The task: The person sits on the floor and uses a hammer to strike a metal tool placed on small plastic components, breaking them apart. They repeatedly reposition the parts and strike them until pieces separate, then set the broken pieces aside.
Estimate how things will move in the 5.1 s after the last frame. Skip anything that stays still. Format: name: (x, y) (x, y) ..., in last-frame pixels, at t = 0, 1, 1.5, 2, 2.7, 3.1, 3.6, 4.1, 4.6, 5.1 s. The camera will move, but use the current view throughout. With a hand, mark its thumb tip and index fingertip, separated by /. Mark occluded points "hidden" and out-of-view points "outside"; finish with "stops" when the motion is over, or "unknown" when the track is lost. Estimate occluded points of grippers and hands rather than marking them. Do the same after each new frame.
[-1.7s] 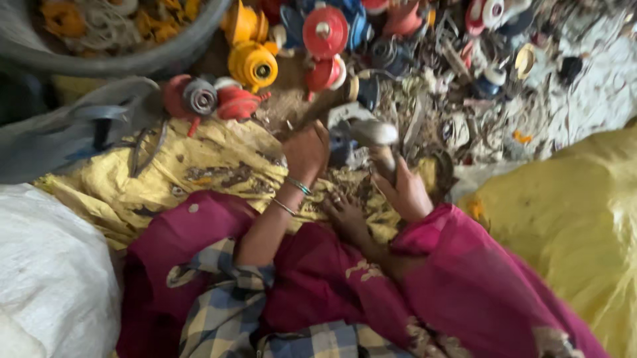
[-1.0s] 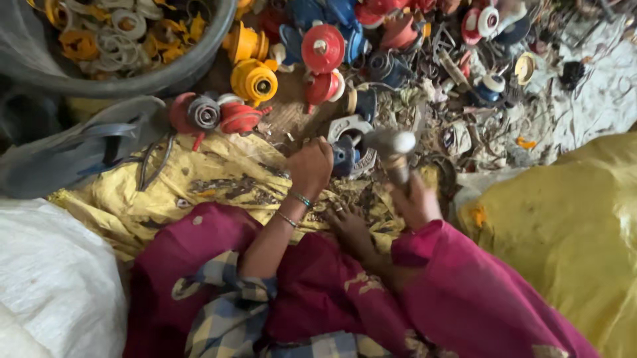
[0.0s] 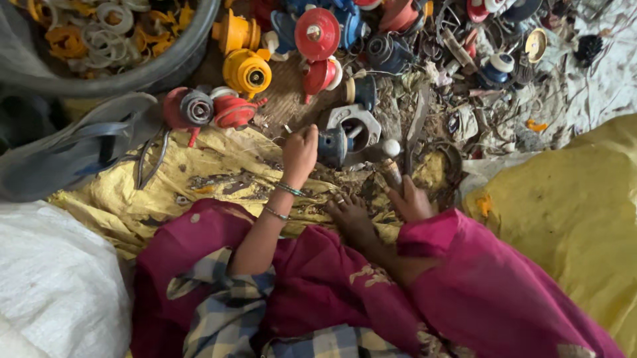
hammer with wooden handle: (385, 161) (382, 164) (449, 156) (406, 165) (441, 151) (377, 164) (541, 185) (558, 186) (468, 147) (378, 163)
blue gas regulator: (332, 146) (335, 147) (339, 146) (338, 141) (335, 138) (335, 129) (337, 137) (335, 136) (333, 133) (326, 129)
left hand: (316, 112)/(318, 126) (314, 130)/(317, 141) (321, 129)/(317, 141) (320, 121)/(317, 133) (316, 119)/(314, 131) (316, 118)/(314, 132) (318, 120)/(315, 131) (316, 120)/(313, 132) (314, 117)/(311, 129) (307, 113)/(305, 132)
right hand: (386, 188)/(399, 183) (331, 216)/(326, 200) (332, 215)/(323, 196) (319, 217)/(326, 192) (334, 216)/(330, 195) (365, 189)/(377, 175) (335, 218)/(333, 195) (329, 219)/(324, 199) (322, 221)/(328, 195) (379, 191)/(391, 183)

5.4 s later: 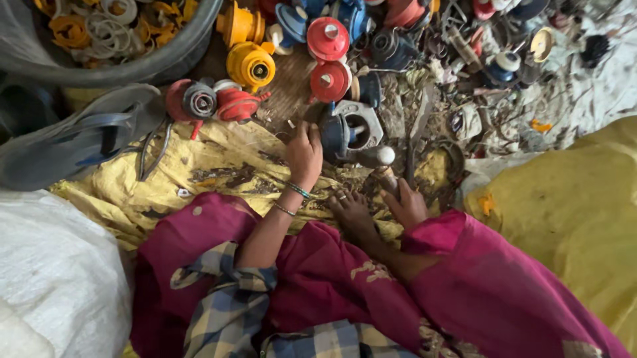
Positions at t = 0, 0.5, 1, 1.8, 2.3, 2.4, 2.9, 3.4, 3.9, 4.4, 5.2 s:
hammer with wooden handle: (381, 167) (376, 174) (373, 174) (365, 173) (366, 172) (366, 173) (370, 176) (387, 184) (401, 175) stops
blue gas regulator: (334, 135) (325, 130) (317, 116) (310, 133) (317, 140) (316, 142) (321, 140) (337, 143) (359, 170) (348, 174) (336, 144)
left hand: (316, 119)/(312, 124) (307, 114)/(310, 120) (308, 117)/(292, 107) (300, 127)/(295, 117) (298, 120)/(294, 124) (295, 119)/(291, 124) (300, 120)/(299, 129) (311, 120)/(317, 127) (340, 143)/(341, 148) (330, 136)/(345, 151) (312, 113)/(324, 139)
right hand: (382, 194)/(395, 185) (378, 199)/(391, 188) (374, 200)/(386, 191) (368, 200)/(380, 191) (367, 198)/(380, 185) (366, 198)/(380, 183) (369, 199)/(381, 184) (381, 209)/(389, 213) (367, 182)/(366, 145) (350, 195)/(360, 152) (374, 184)/(377, 157)

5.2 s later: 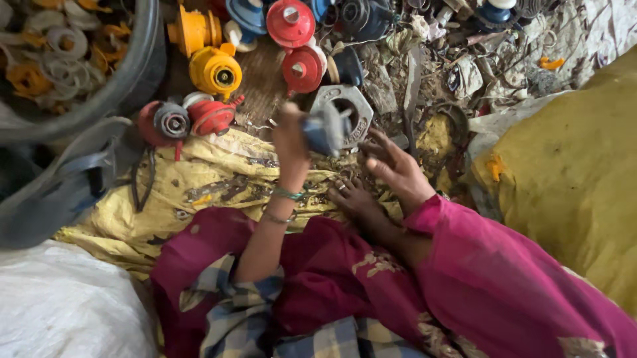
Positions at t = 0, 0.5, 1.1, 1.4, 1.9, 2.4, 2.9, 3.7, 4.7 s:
blue gas regulator: (326, 130) (290, 122) (297, 113) (290, 121) (271, 124) (244, 162) (345, 149) (356, 165) (316, 131)
left hand: (294, 104)/(314, 127) (260, 100)/(271, 109) (265, 100)/(276, 108) (292, 110)/(287, 109) (271, 108)/(268, 95) (251, 124)/(260, 111) (314, 124)/(317, 128) (334, 135)/(336, 141) (292, 121)/(295, 126)
right hand: (371, 166)/(372, 135) (362, 191)/(355, 166) (366, 200)/(355, 176) (370, 201)/(358, 177) (370, 201)/(356, 177) (370, 202)/(361, 182) (374, 181)/(373, 133) (371, 182)/(367, 146) (400, 155)/(403, 140)

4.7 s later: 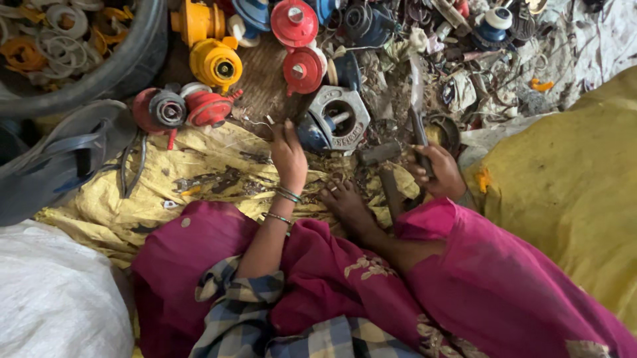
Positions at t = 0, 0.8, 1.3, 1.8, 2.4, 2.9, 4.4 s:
blue gas regulator: (313, 133) (323, 132) (328, 127) (337, 121) (317, 128) (340, 135) (334, 115)
long curved knife: (416, 109) (333, 118) (331, 110) (345, 103) (316, 119) (356, 114) (379, 71)
left hand: (289, 121)/(291, 126) (299, 126)/(296, 131) (307, 129)/(296, 133) (305, 132)/(302, 133) (292, 116)/(301, 124) (264, 125)/(276, 119) (311, 120)/(297, 104)
right hand: (393, 163)/(397, 148) (329, 211)/(323, 189) (328, 225)/(323, 193) (325, 222)/(319, 189) (325, 205)/(316, 183) (324, 205)/(316, 183) (395, 164)/(406, 133)

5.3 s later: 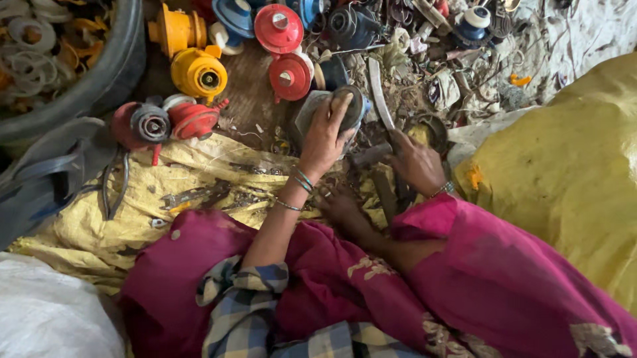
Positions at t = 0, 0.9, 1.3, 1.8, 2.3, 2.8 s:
blue gas regulator: (349, 109) (364, 141) (358, 154) (362, 178) (366, 189) (364, 181)
left hand: (356, 129)/(351, 91) (342, 139)/(349, 126) (366, 174)/(355, 134) (365, 204)/(356, 149) (365, 212)/(360, 162) (359, 205)/(356, 158)
right hand: (387, 159)/(396, 127) (363, 163)/(386, 122) (370, 167)/(369, 129) (365, 198)/(365, 151) (372, 211)/(368, 160) (383, 196)/(362, 160)

